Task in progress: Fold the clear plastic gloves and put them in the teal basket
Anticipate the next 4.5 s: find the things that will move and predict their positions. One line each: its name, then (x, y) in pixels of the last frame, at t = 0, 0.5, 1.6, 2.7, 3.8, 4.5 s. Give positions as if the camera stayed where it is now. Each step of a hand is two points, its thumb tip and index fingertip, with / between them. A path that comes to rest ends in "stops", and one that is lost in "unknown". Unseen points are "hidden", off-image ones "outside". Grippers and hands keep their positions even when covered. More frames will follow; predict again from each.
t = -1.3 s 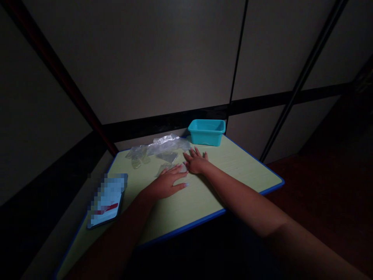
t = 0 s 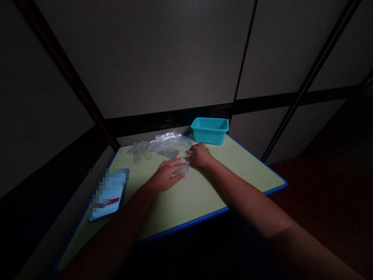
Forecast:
clear plastic glove: (181, 167) (180, 168) (180, 168) (181, 170) (182, 165) (202, 132)
left hand: (184, 174)/(187, 165) (176, 171)/(175, 162) (176, 168)/(176, 161) (178, 166)/(176, 170) (184, 175)/(180, 158) (179, 165)/(178, 158)
right hand: (188, 156)/(190, 151) (186, 164)/(190, 160) (185, 162)/(182, 157) (182, 157)/(182, 154) (185, 151)/(186, 155) (218, 124)/(216, 132)

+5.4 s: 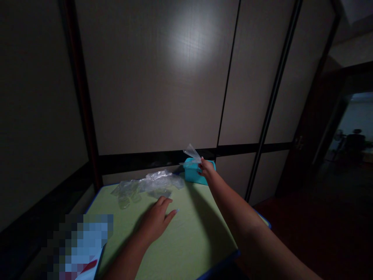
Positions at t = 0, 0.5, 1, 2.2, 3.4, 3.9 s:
clear plastic glove: (193, 154) (193, 161) (206, 184) (221, 222) (237, 241) (211, 177)
teal plastic basket: (197, 171) (196, 175) (199, 193) (203, 191) stops
left hand: (174, 209)/(174, 202) (173, 209)/(172, 202) (173, 208)/(172, 203) (230, 234)/(221, 205) (240, 227)/(242, 234) (211, 178)/(212, 183)
right hand: (199, 153)/(199, 160) (201, 159)/(202, 164) (210, 176)/(211, 180) (226, 224)/(226, 227) (242, 213)/(237, 218) (216, 160)/(219, 166)

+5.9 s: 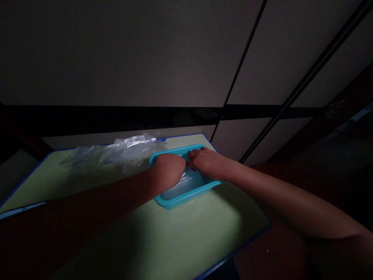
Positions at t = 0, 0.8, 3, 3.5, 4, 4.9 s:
clear plastic glove: (185, 180) (183, 184) (186, 182) (186, 182) (185, 181) (175, 185)
left hand: (179, 172)/(178, 169) (178, 191)/(174, 191) (178, 189)/(172, 193) unknown
right hand: (193, 169)/(191, 170) (190, 181)/(178, 186) (184, 185)/(178, 178) (179, 184)/(171, 177) (191, 177)/(184, 175) (190, 184)/(184, 187)

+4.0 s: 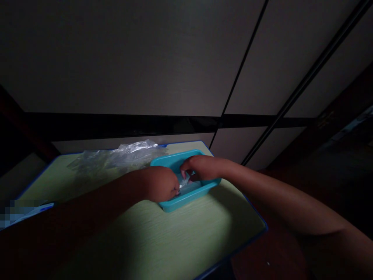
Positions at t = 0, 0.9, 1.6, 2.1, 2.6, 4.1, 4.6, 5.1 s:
clear plastic glove: (186, 184) (175, 188) (169, 191) (180, 184) (180, 184) (190, 155) (191, 149) hidden
teal plastic basket: (185, 180) (185, 180) (185, 180) (185, 180) (185, 180) (194, 155) (192, 150) (192, 159)
left hand: (176, 193)/(175, 197) (180, 180)/(177, 179) (179, 185)/(176, 187) (179, 178)/(179, 181) (171, 172)/(176, 174) (143, 201)/(146, 187) (139, 198)/(144, 188) (91, 178)/(110, 173)
right hand: (191, 180)/(185, 179) (190, 187)/(184, 191) (177, 193)/(176, 199) (195, 169)/(191, 178) (195, 169)/(196, 175) (208, 145)/(208, 145) (204, 139)/(209, 138) (151, 166)/(154, 150)

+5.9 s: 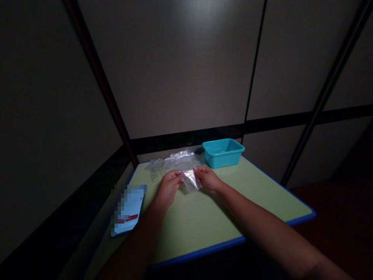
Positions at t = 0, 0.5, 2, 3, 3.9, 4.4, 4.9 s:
clear plastic glove: (190, 180) (183, 187) (191, 171) (197, 179) (192, 182) (192, 194) (186, 197)
left hand: (186, 173)/(182, 176) (183, 170)/(181, 179) (187, 176)/(187, 178) (185, 174)/(186, 174) (184, 174)/(179, 171) (194, 185)/(189, 181) (182, 173)/(181, 175)
right hand: (192, 169)/(196, 176) (184, 195)/(182, 178) (203, 158)/(204, 163) (203, 159)/(202, 162) (194, 172)/(198, 172) (193, 171)/(196, 174) (192, 182)/(194, 179)

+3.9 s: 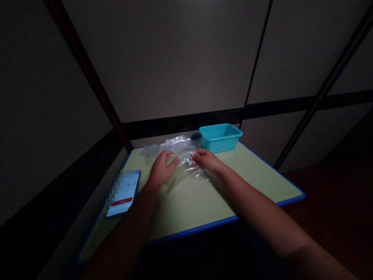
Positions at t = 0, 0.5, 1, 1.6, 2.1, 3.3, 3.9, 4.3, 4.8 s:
clear plastic glove: (186, 167) (186, 178) (181, 181) (182, 171) (178, 172) (185, 181) (186, 189) stops
left hand: (178, 159)/(173, 156) (189, 170)/(184, 166) (176, 158)/(175, 160) (165, 154)/(164, 155) (162, 161)/(159, 158) (183, 178)/(181, 162) (186, 174)/(187, 166) (185, 181)/(182, 167) (184, 174)/(178, 164)
right hand: (189, 157)/(193, 157) (188, 156)/(191, 159) (186, 167)/(188, 164) (194, 155)/(194, 157) (193, 154)/(194, 147) (192, 176)/(191, 164) (195, 189)/(185, 172) (198, 173)/(194, 158) (187, 191)/(183, 166)

